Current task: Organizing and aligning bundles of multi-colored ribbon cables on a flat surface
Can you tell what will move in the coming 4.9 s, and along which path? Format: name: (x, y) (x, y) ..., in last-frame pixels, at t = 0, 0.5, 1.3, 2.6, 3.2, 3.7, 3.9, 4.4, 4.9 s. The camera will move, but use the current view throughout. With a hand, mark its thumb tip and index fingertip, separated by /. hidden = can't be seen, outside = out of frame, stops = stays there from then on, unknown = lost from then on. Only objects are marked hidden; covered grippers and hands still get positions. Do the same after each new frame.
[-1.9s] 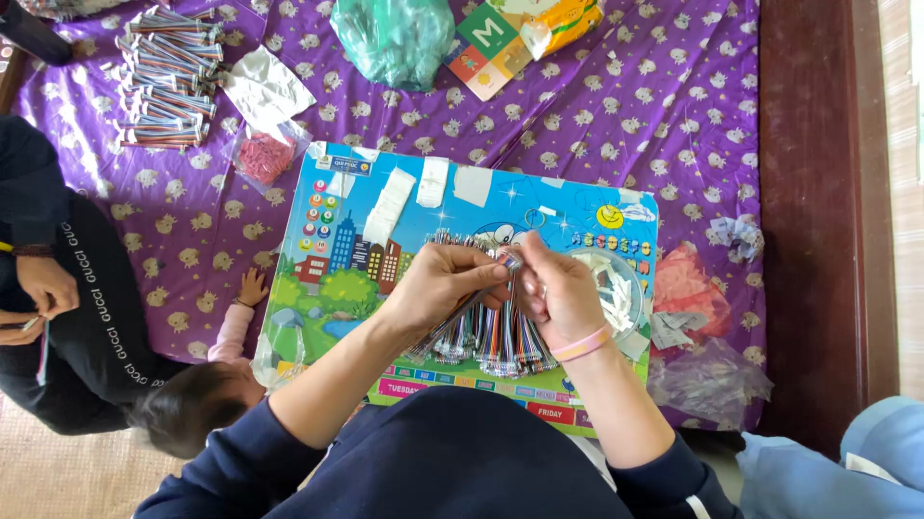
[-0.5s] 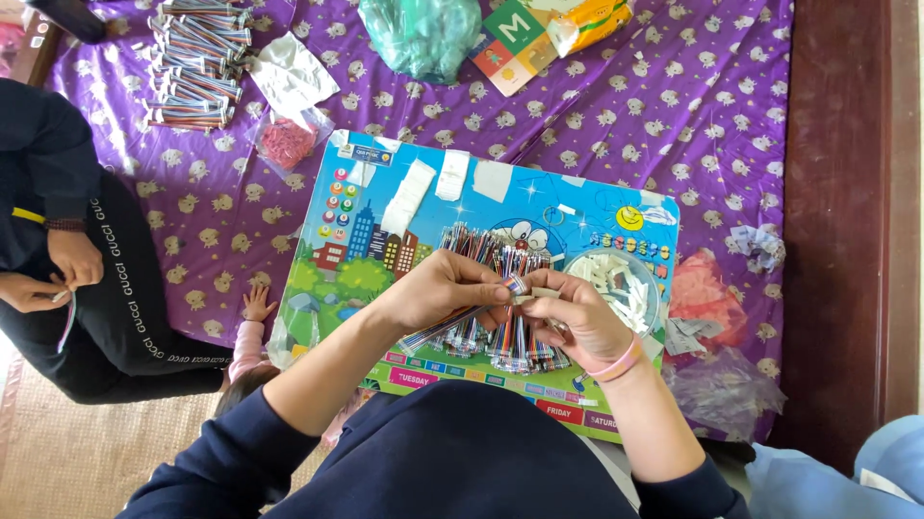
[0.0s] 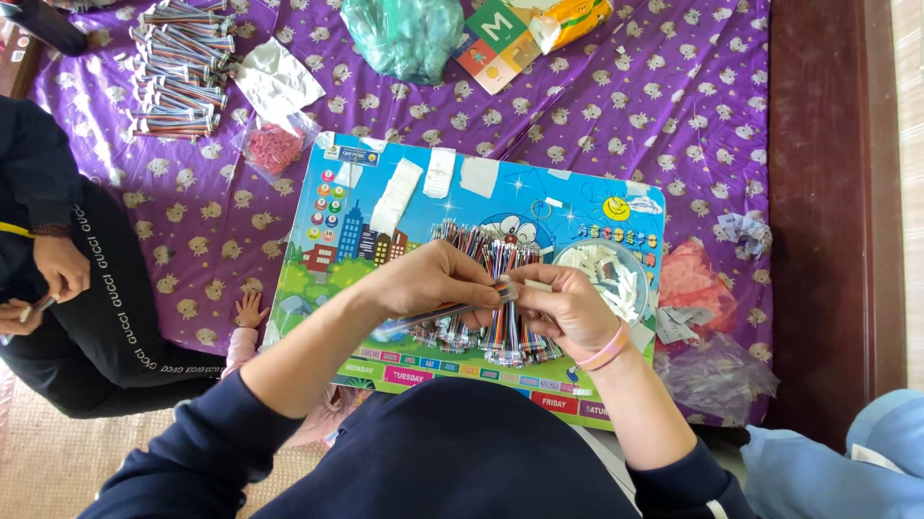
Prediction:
left hand: (498, 300)/(500, 305) (492, 310)/(495, 310) (492, 311)/(494, 311) (489, 305)/(492, 306) (488, 297)/(492, 303) (493, 294)/(493, 311) (485, 292)/(484, 305) (488, 281)/(488, 300) (478, 287)/(485, 301)

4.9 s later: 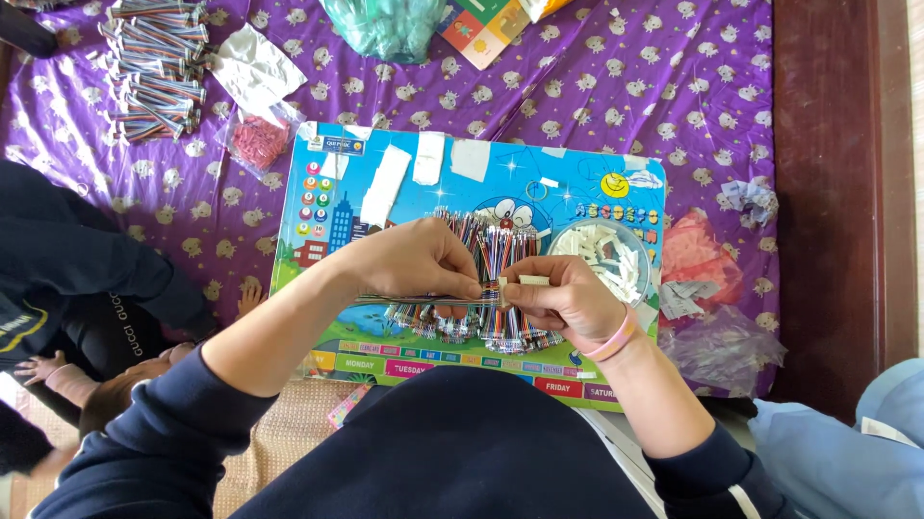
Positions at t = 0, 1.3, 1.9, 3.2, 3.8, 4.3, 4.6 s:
multi-colored ribbon cable: (429, 298) (431, 283) (426, 264) (427, 271) (426, 298) (437, 280) (439, 279)
left hand: (468, 284)/(477, 298) (487, 275)/(483, 271) (490, 271)/(466, 277) (488, 275)/(485, 287) (481, 274)/(478, 295) (485, 279)/(486, 298) (483, 280)/(488, 297)

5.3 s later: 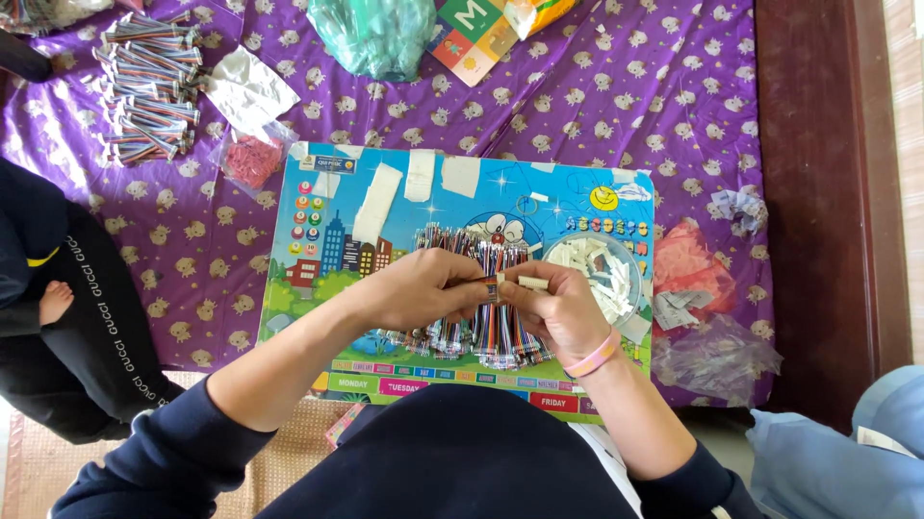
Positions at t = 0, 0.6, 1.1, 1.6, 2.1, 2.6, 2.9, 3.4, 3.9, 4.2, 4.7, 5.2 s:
multi-colored ribbon cable: (426, 294) (426, 291) (419, 279) (351, 250) stops
multi-colored ribbon cable: hidden hidden hidden hidden hidden (495, 309) (492, 274) (492, 231) (489, 222) (492, 228) (481, 311) (472, 319)
handful of small white plastic connectors: (533, 283) (533, 283) (533, 285) (564, 300) hidden hidden hidden hidden hidden hidden hidden hidden
left hand: (484, 287)/(475, 314) (486, 286)/(475, 303) (486, 292)/(472, 295) (421, 253)/(412, 226) (480, 322)/(495, 312) (472, 257)/(494, 284) (443, 243)/(463, 272) (499, 278)/(526, 291) (514, 264)/(511, 285) (509, 230)/(519, 240) (528, 272)/(526, 289) (519, 285)/(516, 291)
right hand: (504, 290)/(502, 283) (505, 288)/(502, 281) (506, 286)/(502, 281) (546, 269)/(532, 266) (513, 304)/(508, 331) (510, 335)/(504, 363) (530, 341)/(548, 375) (508, 306)/(504, 319) (502, 302)/(508, 318) (500, 303)/(511, 327) (534, 243)/(543, 289) (512, 244)/(512, 275)

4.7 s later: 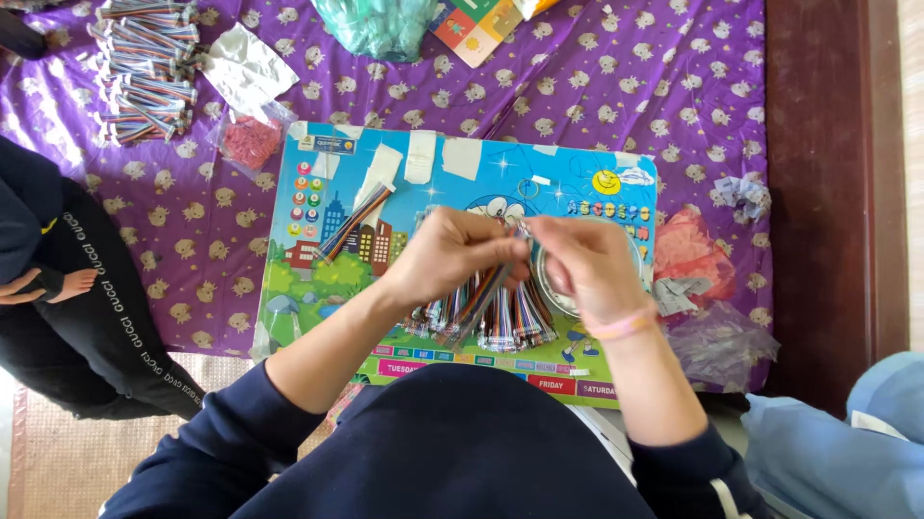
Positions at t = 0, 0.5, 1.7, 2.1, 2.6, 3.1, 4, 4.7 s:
multi-colored ribbon cable: (481, 288) (471, 296) (446, 285) (448, 301) (426, 299) (425, 289) (426, 284) (428, 277)
handful of small white plastic connectors: hidden hidden (533, 278) (533, 300) (551, 303) (553, 298) (552, 303) hidden
left hand: (529, 249)/(526, 266) (520, 262)/(516, 269) (488, 252)/(496, 260) (498, 285)/(505, 290) (490, 295)/(493, 297) (488, 289)/(491, 292) (485, 287)/(486, 287) (476, 276)/(480, 295)
right hand: (535, 221)/(544, 268) (513, 220)/(513, 252) (529, 256)/(505, 240) (515, 281)/(501, 259) (515, 278)/(504, 263) (515, 273)/(504, 254) (510, 271)/(502, 263) (510, 269)/(505, 263)

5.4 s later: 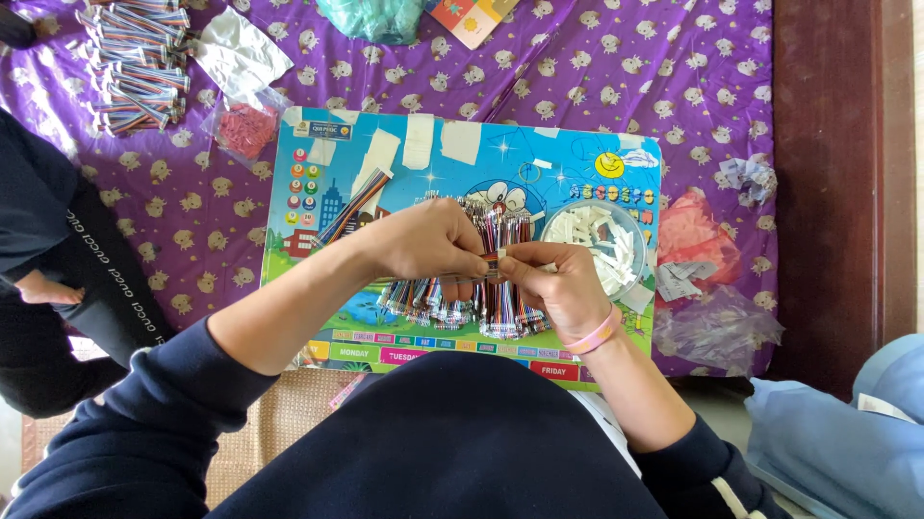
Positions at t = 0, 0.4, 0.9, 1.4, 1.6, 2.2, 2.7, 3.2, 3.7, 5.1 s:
multi-colored ribbon cable: (426, 265) (439, 230) (410, 189) (356, 195) stops
multi-colored ribbon cable: hidden hidden hidden hidden hidden (506, 208) (505, 202) (491, 215) (487, 222) (475, 273)
left hand: (483, 270)/(487, 287) (500, 257)/(485, 252) (440, 214)/(444, 207) (491, 292)/(491, 290) (508, 309)/(487, 306) (526, 262)/(531, 270) (528, 252)/(537, 250) (484, 159)/(500, 174) (482, 151)/(498, 155) (514, 243)/(516, 254)
right hand: (503, 262)/(501, 253) (526, 245)/(523, 240) (527, 236)/(522, 248) (500, 325)/(528, 325) (504, 323)/(533, 312) (519, 273)/(513, 290) (515, 274)/(516, 300) (512, 280)/(524, 309) (512, 275)/(502, 289) (524, 212)/(513, 227)

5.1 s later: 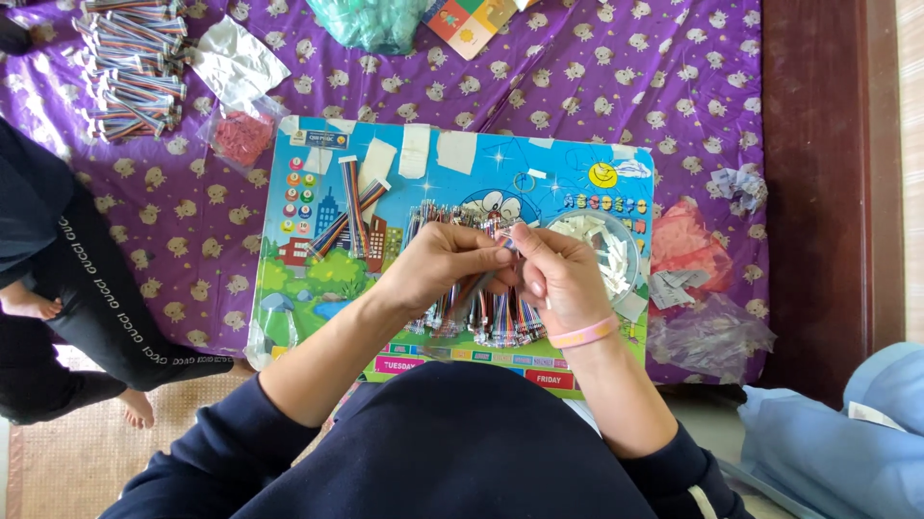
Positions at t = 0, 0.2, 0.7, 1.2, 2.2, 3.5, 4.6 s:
multi-colored ribbon cable: (469, 285) (450, 275) (446, 287) (456, 268) (437, 232) (435, 252) (437, 248)
left hand: (508, 256)/(510, 267) (484, 231)/(488, 243) (505, 251)/(504, 268) (518, 252)/(518, 257) (502, 232)/(498, 235) (493, 248)/(493, 255) (498, 240)/(482, 258)
right hand: (518, 226)/(507, 240) (536, 243)/(515, 236) (514, 253)/(514, 240) (523, 231)/(508, 211) (532, 217)/(521, 203) (505, 237)/(504, 230) (510, 243)/(513, 239)

